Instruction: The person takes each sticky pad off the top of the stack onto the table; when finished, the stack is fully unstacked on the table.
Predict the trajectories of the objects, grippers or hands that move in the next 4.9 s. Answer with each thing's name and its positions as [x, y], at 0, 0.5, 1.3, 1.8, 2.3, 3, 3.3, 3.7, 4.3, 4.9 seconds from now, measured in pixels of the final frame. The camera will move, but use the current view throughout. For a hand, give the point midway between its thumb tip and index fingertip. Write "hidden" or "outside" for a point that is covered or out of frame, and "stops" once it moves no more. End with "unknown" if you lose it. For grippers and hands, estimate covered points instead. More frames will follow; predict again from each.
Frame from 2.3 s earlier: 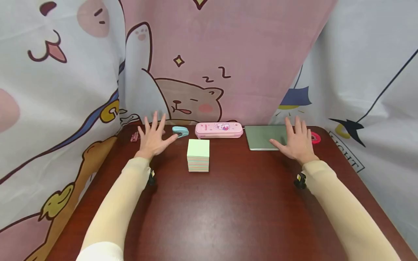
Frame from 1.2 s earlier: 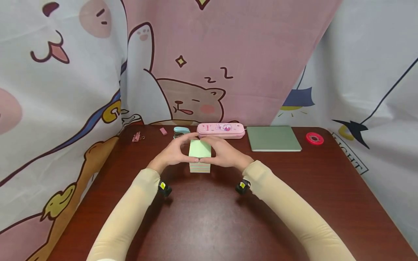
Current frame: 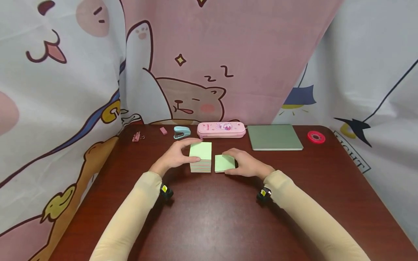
green sticky pad: [201, 151] [201, 151] [201, 151] [201, 150] [216, 150] [245, 164] [243, 165] stops
right hand: [228, 163] [226, 164] [222, 157] [204, 149] [219, 150] [247, 164] [246, 165] [245, 164] [220, 154] [203, 153]

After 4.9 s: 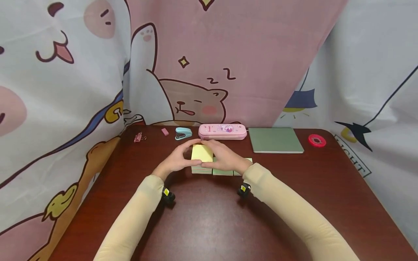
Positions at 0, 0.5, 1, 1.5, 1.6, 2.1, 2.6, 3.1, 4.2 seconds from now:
yellow sticky pad: [202, 153] [219, 153] [251, 159] [264, 165] [264, 165] [264, 166] [264, 166] hidden [264, 166]
right hand: [205, 154] [222, 154] [254, 159] [267, 164] [267, 165] [267, 166] [266, 164] [239, 155] [212, 155]

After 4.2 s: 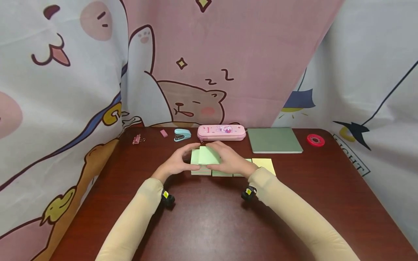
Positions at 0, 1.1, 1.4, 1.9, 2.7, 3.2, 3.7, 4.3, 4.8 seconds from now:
green sticky pad: [209, 155] [280, 163] [284, 165] stops
green sticky pad: [195, 157] [195, 157] [195, 157] [195, 157] [195, 157] [195, 157] [195, 157] [211, 157] [224, 165]
right hand: [211, 156] [282, 163] [287, 164] [287, 167] [285, 161] [246, 154] [209, 156] [214, 157] [227, 166]

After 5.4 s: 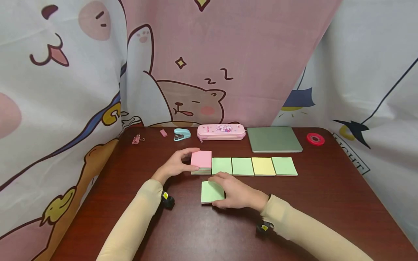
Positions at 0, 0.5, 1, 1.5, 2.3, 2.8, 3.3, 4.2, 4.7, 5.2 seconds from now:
green sticky pad: [212, 191] [216, 193] [203, 189] [200, 187] stops
pink sticky pad: [201, 159] [201, 159] [201, 159] [201, 159] [201, 159] [201, 159] [207, 158] [226, 187] stops
right hand: [215, 192] [223, 194] [212, 190] [210, 190] [214, 167] [207, 160] [212, 160] [233, 188] [231, 190] [229, 190]

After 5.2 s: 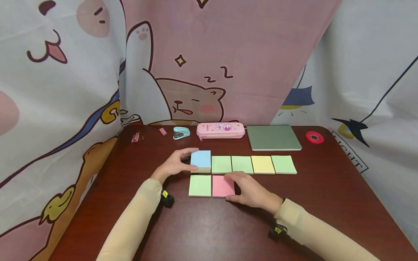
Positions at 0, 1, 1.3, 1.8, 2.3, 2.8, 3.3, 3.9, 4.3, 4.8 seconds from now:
blue sticky pad: [201, 159] [201, 159] [201, 159] [201, 159] [212, 159] [241, 174] [248, 187] stops
right hand: [229, 188] [224, 168] [213, 159] [205, 160] [217, 160] [248, 176] [254, 189] [253, 188] unknown

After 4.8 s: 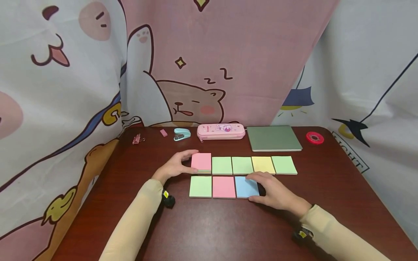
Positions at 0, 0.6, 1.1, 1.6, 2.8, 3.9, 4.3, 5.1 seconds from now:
pink sticky pad: [202, 161] [202, 161] [202, 161] [201, 161] [269, 180] [270, 186] [269, 187] hidden
right hand: [252, 189] [250, 182] [217, 161] [205, 162] [275, 182] [275, 188] [275, 183] [220, 159]

